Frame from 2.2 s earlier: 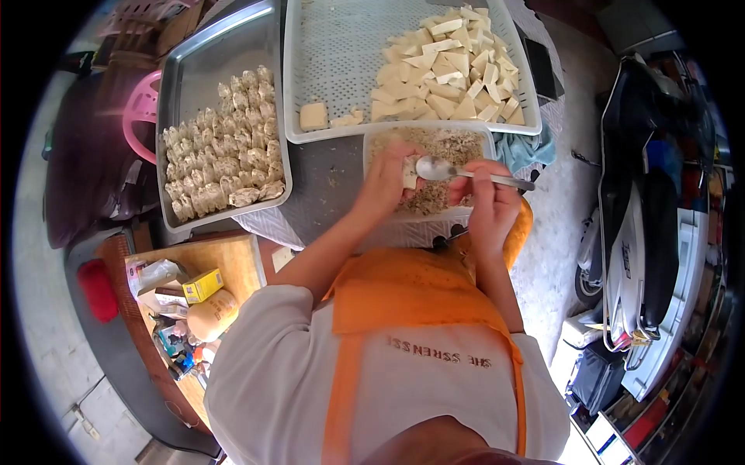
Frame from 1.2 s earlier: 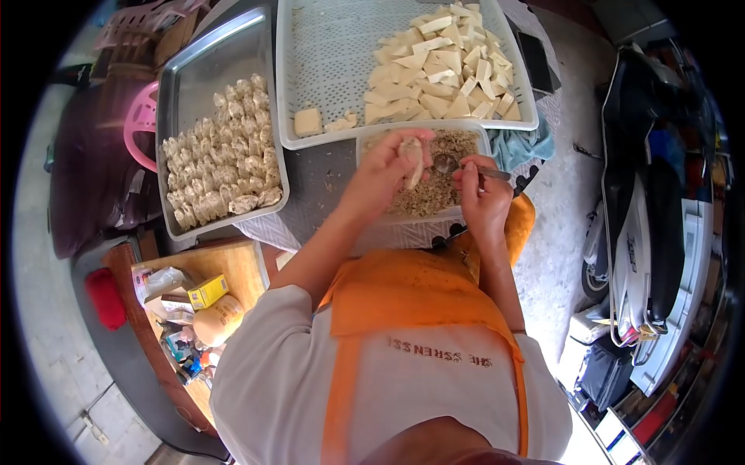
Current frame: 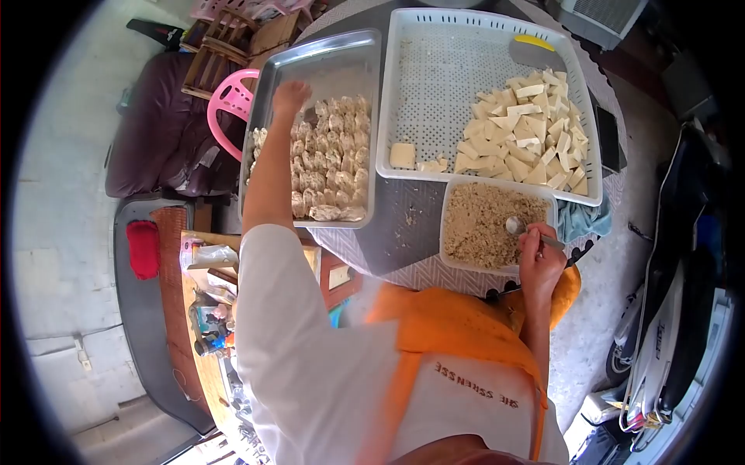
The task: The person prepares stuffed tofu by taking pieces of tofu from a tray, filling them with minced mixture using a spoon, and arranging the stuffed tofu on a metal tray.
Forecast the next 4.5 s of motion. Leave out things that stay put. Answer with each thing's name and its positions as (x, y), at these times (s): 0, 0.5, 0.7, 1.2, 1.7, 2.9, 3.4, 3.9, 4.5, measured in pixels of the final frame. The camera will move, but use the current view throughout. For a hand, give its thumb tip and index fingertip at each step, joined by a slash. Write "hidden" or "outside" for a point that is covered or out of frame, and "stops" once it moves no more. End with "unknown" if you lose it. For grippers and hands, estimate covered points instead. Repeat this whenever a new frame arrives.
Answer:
metal spoon: (534, 235) (533, 234) (533, 235) (531, 234) (537, 235) (540, 214) (539, 231) (521, 223) (560, 236)
triangular tofu piece: (356, 136) (309, 110) hidden hidden hidden hidden hidden hidden hidden
triangular tofu piece: hidden hidden hidden hidden (499, 143) (493, 197) (492, 202) (498, 210) (492, 210)
left hand: (309, 93)/(302, 90) (310, 96)/(309, 106) (347, 73)/(351, 70) (523, 110)/(523, 103) (511, 146)/(514, 135) (497, 202)/(509, 191) (490, 210)/(510, 196) (502, 216)/(515, 209) (496, 206)/(504, 200)
right hand: (535, 231)/(528, 240) (533, 231)/(530, 231) (533, 231)/(531, 233) (533, 232)/(530, 239) (538, 233)/(532, 243) (540, 214)/(534, 218) (546, 227)/(534, 224) (511, 217)/(513, 215) (564, 224)/(554, 229)

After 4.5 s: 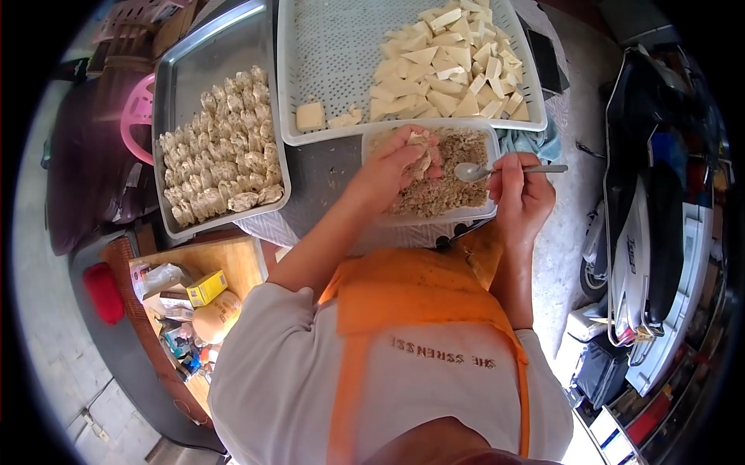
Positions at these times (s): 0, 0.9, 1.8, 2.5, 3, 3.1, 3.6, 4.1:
metal spoon: (505, 171) (454, 168) (462, 172) (476, 172) (477, 173) (477, 173) (482, 173) (490, 166)
triangular tofu piece: (419, 155) (412, 159) (411, 150) hidden hidden hidden (438, 172) (425, 167)
left hand: (423, 149)/(431, 141) (400, 128)/(423, 134) (396, 123)/(426, 142) (415, 137)/(416, 167) (415, 138)/(413, 171) (419, 140)/(411, 174) (438, 148)/(444, 149) (434, 153)/(440, 159)
right hand: (508, 157)/(497, 165) (449, 164)/(444, 165) (475, 165)/(460, 167) (484, 166)/(471, 166) (482, 167)/(470, 167) (481, 168)/(469, 168) (485, 166)/(470, 169) (497, 160)/(485, 160)

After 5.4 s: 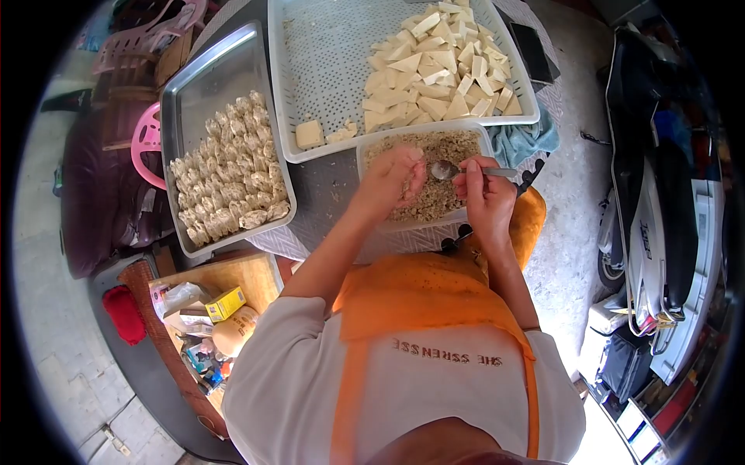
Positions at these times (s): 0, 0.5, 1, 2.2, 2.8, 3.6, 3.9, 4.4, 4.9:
metal spoon: (470, 171) (470, 171) (478, 172) (472, 171) (477, 174) (451, 183) (466, 175) (471, 171) (464, 172)
triangular tofu piece: (409, 179) (419, 172) (430, 164) (419, 159) (423, 167) (406, 177) (409, 176) (419, 161) (306, 137)
left hand: (413, 149)/(425, 170) (401, 137)/(401, 173) (416, 139)/(438, 138) (423, 160)/(428, 140) (420, 153)/(435, 162) (399, 141)/(416, 163) (398, 142)/(418, 167) (423, 152)/(430, 140) (406, 155)/(408, 180)
right hand: (469, 165)/(464, 169) (469, 165)/(463, 174) (468, 166)/(464, 171) (470, 166)/(462, 171) (488, 163)/(474, 168) (449, 174)/(442, 175) (470, 167)/(459, 171) (468, 166)/(467, 174) (464, 170)/(467, 180)

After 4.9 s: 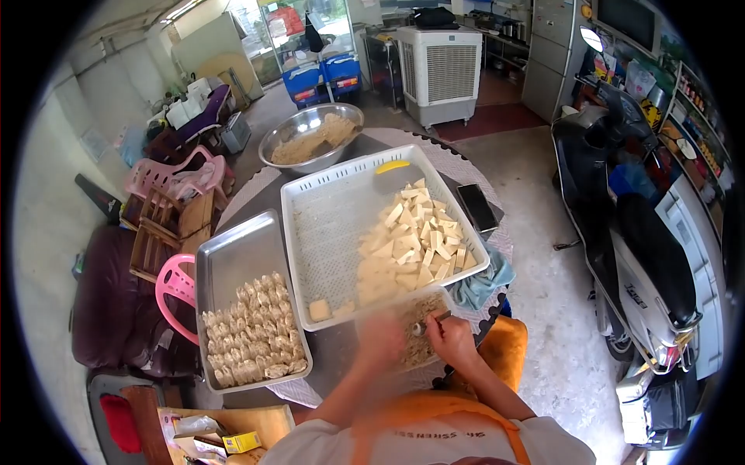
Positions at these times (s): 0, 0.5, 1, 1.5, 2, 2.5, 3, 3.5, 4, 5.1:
metal spoon: (432, 322) (429, 323) (429, 323) (428, 322) (434, 322) (440, 322) (447, 322) (421, 345) (424, 324) hidden
triangular tofu piece: (318, 311) (267, 301) (233, 294) hidden hidden hidden hidden hidden hidden hidden
triangular tofu piece: hidden hidden hidden hidden hidden (371, 282) (398, 325) (400, 326) (392, 319) (396, 322)
left hand: (389, 318)/(393, 336) (278, 261)/(290, 261) (235, 284)/(231, 281) (267, 256)/(267, 255) (383, 239)/(373, 239) (375, 288)/(380, 276) (399, 326)/(404, 308) (399, 330)/(406, 307) (394, 322)/(399, 307) (395, 323)/(404, 319)
right hand: (431, 320)/(436, 327) (426, 319)/(428, 323) (426, 320)/(429, 328) (426, 321)/(429, 327) (431, 323)/(435, 326) (431, 324)/(438, 334) (446, 321)/(441, 320) (418, 345)/(414, 338) (421, 322)/(425, 331) (399, 314)/(403, 314)

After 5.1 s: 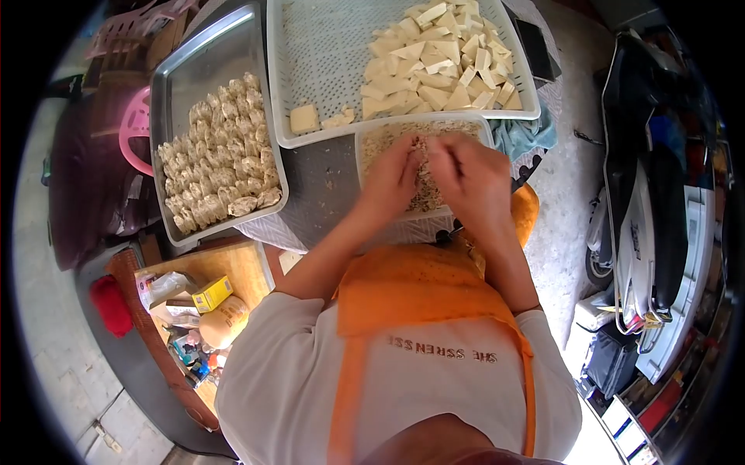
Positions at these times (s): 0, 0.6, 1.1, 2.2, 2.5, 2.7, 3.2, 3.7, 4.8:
metal spoon: hidden (449, 171) (454, 171) (468, 170) (468, 168) (470, 170) (475, 169) (475, 170) (479, 163)
triangular tofu piece: (417, 151) (412, 161) (410, 157) (415, 162) (416, 164) (415, 172) hidden hidden (397, 171)
left hand: (417, 152)/(428, 149) (395, 133)/(424, 137) (391, 127)/(422, 135) (406, 138)/(412, 173) (415, 138)/(438, 153) (414, 143)/(432, 160) (413, 138)/(407, 174) (393, 131)/(401, 161) (391, 131)/(408, 157)
right hand: (436, 145)/(441, 145) (446, 166)/(441, 175) (456, 163)/(446, 166) (463, 166)/(464, 178) (464, 166)/(463, 177) (465, 166)/(462, 180) (469, 165)/(464, 176) (471, 167)/(464, 179) (495, 157)/(478, 156)

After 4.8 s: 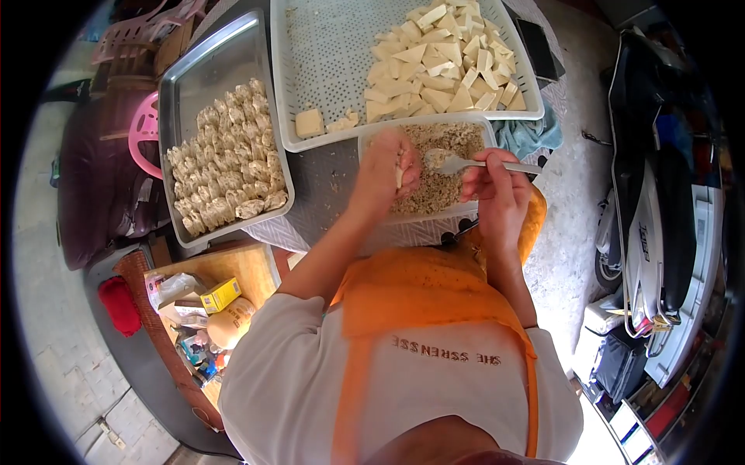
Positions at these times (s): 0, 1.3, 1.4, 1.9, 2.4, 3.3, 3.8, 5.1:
metal spoon: (481, 164) (480, 163) (481, 164) (477, 165) (477, 165) (507, 161) (474, 164) (466, 166)
triangular tofu piece: (399, 173) (415, 161) (426, 157) (409, 167) (410, 168) (418, 158) hidden (195, 125)
left hand: (392, 133)/(410, 159) (411, 136)/(427, 150) (420, 138)/(437, 137) (417, 142)/(420, 158) (414, 133)/(420, 161) (433, 165)/(439, 154) (400, 136)/(408, 165) (191, 109)/(194, 111)
right hand: (496, 157)/(480, 156) (475, 158)/(470, 166) (475, 160)/(471, 166) (472, 160)/(468, 170) (471, 161)/(467, 174) (518, 154)/(504, 153) (472, 158)/(466, 163) (463, 162)/(461, 166)

